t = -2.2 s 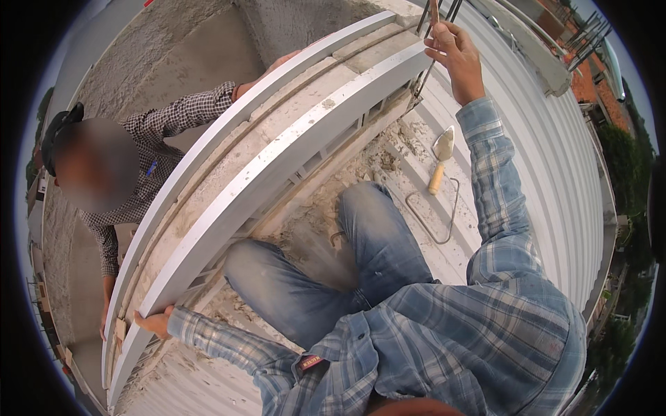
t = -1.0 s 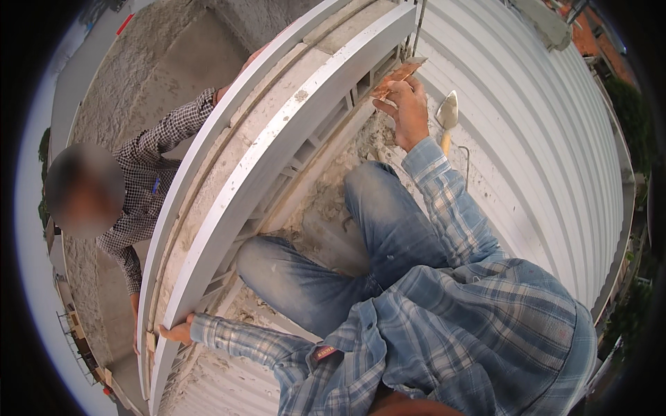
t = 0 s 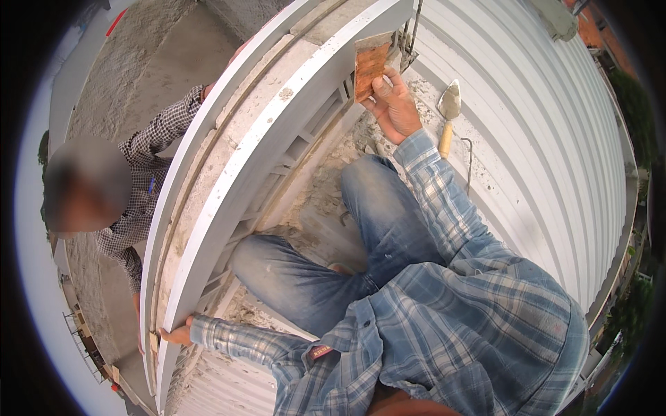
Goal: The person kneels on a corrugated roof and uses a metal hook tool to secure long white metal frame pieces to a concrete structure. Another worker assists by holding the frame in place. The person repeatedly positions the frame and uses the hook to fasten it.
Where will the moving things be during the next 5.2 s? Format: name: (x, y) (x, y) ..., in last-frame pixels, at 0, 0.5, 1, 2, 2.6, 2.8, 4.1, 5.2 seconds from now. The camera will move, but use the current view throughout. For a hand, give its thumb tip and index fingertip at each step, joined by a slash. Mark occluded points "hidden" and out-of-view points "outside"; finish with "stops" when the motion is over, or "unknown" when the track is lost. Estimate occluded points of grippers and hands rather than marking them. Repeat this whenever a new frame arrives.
orange tile piece: (371, 64) (329, 88) (340, 58) (427, 183) stops
bent metal hook clamp: (469, 182) (469, 182) (469, 182) (472, 202) (527, 114) (476, 134) (269, 28) outside
long white metal bar: (239, 156) (224, 226) (249, 174) (244, 165) (250, 167) (254, 162) (258, 162) (258, 167)
left hand: (159, 330)/(172, 329) (160, 323)/(171, 317) (160, 325)/(172, 319) (161, 327)/(168, 325) (157, 328)/(166, 323) (158, 321)/(167, 316) (162, 321)/(177, 317) (163, 325)/(183, 322)
right hand: (379, 79)/(375, 70) (355, 45)/(361, 62) (350, 54)/(364, 62) (472, 200)/(468, 201) (535, 120)/(529, 127) (486, 138)/(478, 145) outside (334, 2)/(318, 12)

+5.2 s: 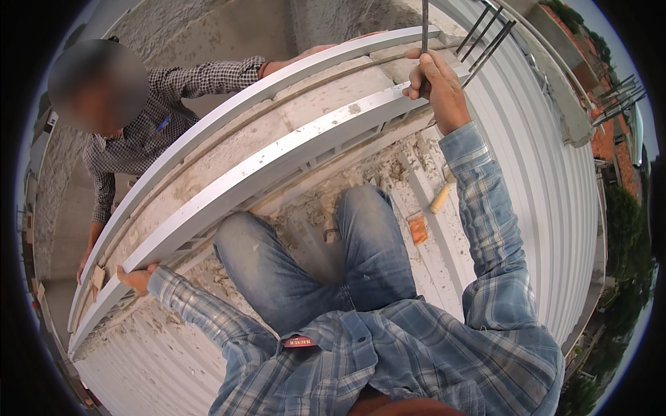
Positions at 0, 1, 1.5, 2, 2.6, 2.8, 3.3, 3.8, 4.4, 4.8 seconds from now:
bent metal hook clamp: (425, 21) (453, 35) (476, 2) (469, 37) (469, 39) (470, 41) (468, 36) (463, 37) (469, 34) (476, 36)
long white metal bar: (273, 156) (273, 160) (277, 157) (277, 153) (271, 150) (279, 148) (273, 141) (217, 188) (285, 145) (293, 150)
left hand: (117, 263)/(137, 270) (114, 269)/(125, 278) (117, 263)/(129, 267) (118, 259)/(128, 263) (118, 258)/(127, 261) (118, 257)/(127, 261) (118, 262)/(128, 264) (123, 259)/(129, 263) (120, 262)/(132, 264) (125, 266)/(133, 271)
right hand: (428, 54)/(408, 54) (417, 112)/(418, 75) (405, 113)/(415, 91) (410, 106)/(420, 103) (438, 100)/(417, 100) (429, 89)/(416, 93) (409, 74)/(410, 84) (421, 78)/(422, 87) (432, 79)/(444, 83) (446, 81)/(446, 82)

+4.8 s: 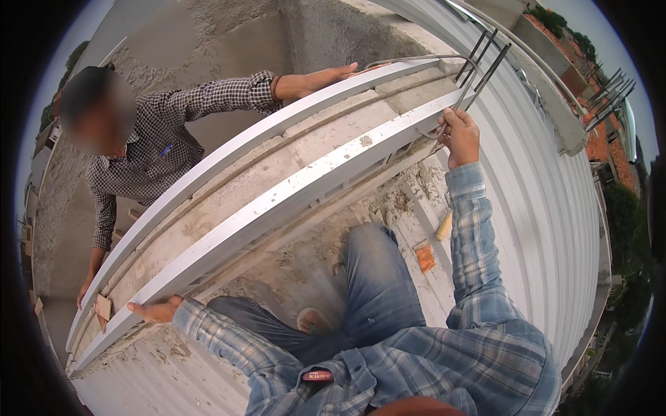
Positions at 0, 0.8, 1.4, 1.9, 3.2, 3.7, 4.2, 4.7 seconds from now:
bent metal hook clamp: (473, 62) (471, 53) outside outside (441, 192) (428, 194) (421, 190) (426, 194)
long white metal bar: (297, 185) (293, 198) (289, 197) (272, 200) (163, 214) (170, 205) (187, 225) (188, 229)
right hand: (447, 110)/(446, 111) (457, 104)/(458, 105) (460, 87)/(451, 77) (456, 67)/(446, 58) (448, 243)/(442, 242) (428, 247)/(421, 250) (429, 240)/(421, 244) (424, 245)/(415, 256)

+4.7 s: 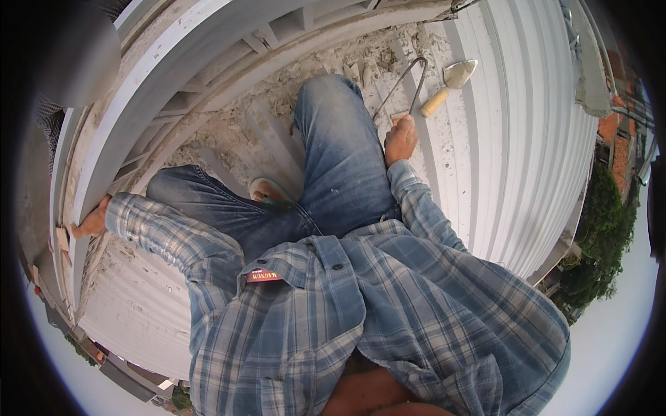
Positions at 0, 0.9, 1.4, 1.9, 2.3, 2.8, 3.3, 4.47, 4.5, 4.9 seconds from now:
long white metal bar: (130, 104) (231, 28) (238, 23) (242, 23) (250, 27) (246, 26) (248, 27) (250, 37) stops
left hand: (73, 225)/(80, 219) (74, 211)/(94, 224) (72, 210)/(94, 224) (68, 213)/(88, 225) (68, 215)/(87, 231) (68, 218)/(85, 233) (69, 217)/(84, 230) stops

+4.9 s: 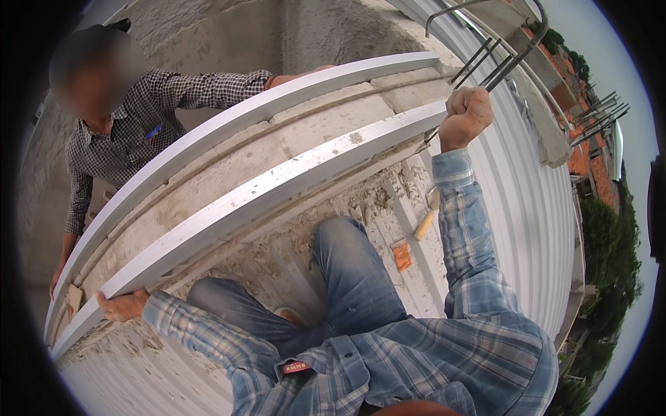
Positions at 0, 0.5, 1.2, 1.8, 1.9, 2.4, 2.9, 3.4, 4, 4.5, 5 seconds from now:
bent metal hook clamp: (541, 12) (498, 2) outside outside outside outside outside (451, 59) outside (441, 27) (442, 85)
long white metal bar: (276, 179) (277, 185) (297, 245) (321, 237) (326, 239) (347, 225) (325, 219) (273, 193) (224, 177) (226, 176) (232, 177)
left hand: (98, 289)/(104, 300) (97, 288)/(103, 296) (107, 284)/(103, 290) (361, 71)/(368, 93) (362, 74)/(372, 96) (365, 72)/(372, 95) (359, 75)/(367, 95) (170, 170)/(151, 165) (98, 281)/(106, 307) stops
right hand: (485, 90)/(466, 110) (469, 72)/(456, 97) (466, 72)/(455, 94) (479, 79)/(468, 101) (479, 79)/(468, 101) (471, 74)/(463, 96) (450, 70)/(435, 84) (435, 94)/(436, 74) (421, 94)/(421, 69) (419, 110)/(438, 54) (427, 114)/(446, 56)

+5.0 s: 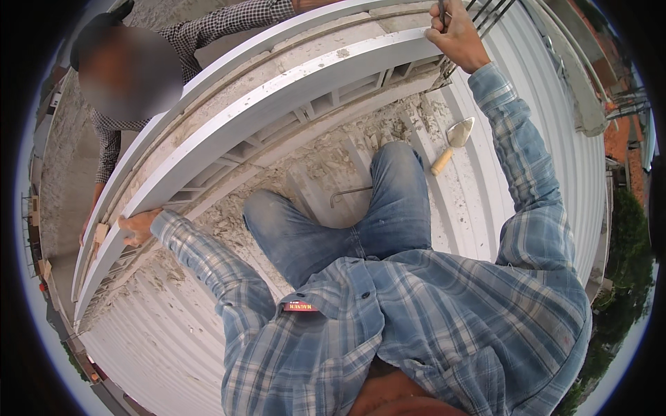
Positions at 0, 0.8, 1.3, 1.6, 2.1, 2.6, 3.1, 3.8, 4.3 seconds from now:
bent metal hook clamp: (441, 8) (452, 12) outside outside (443, 36) stops
long white metal bar: (248, 107) (255, 108) (262, 105) (265, 98) (257, 93) (265, 89) (265, 90) (220, 111) (224, 105)
left hand: (121, 213)/(125, 239) (120, 215)/(124, 238) (118, 212)/(123, 239) (120, 212)/(126, 236) (119, 209)/(127, 236) (120, 206)/(124, 236) (120, 204)/(124, 235) (111, 217)/(107, 216) (110, 219)/(114, 214)
right hand: (428, 36)/outside (439, 52)/(453, 1) (437, 49)/(447, 19) (443, 42)/(449, 27) (457, 62)/(462, 62) (452, 25)/(448, 37) (455, 27)/(447, 33) (412, 199)/(424, 189) (418, 204)/(434, 201)

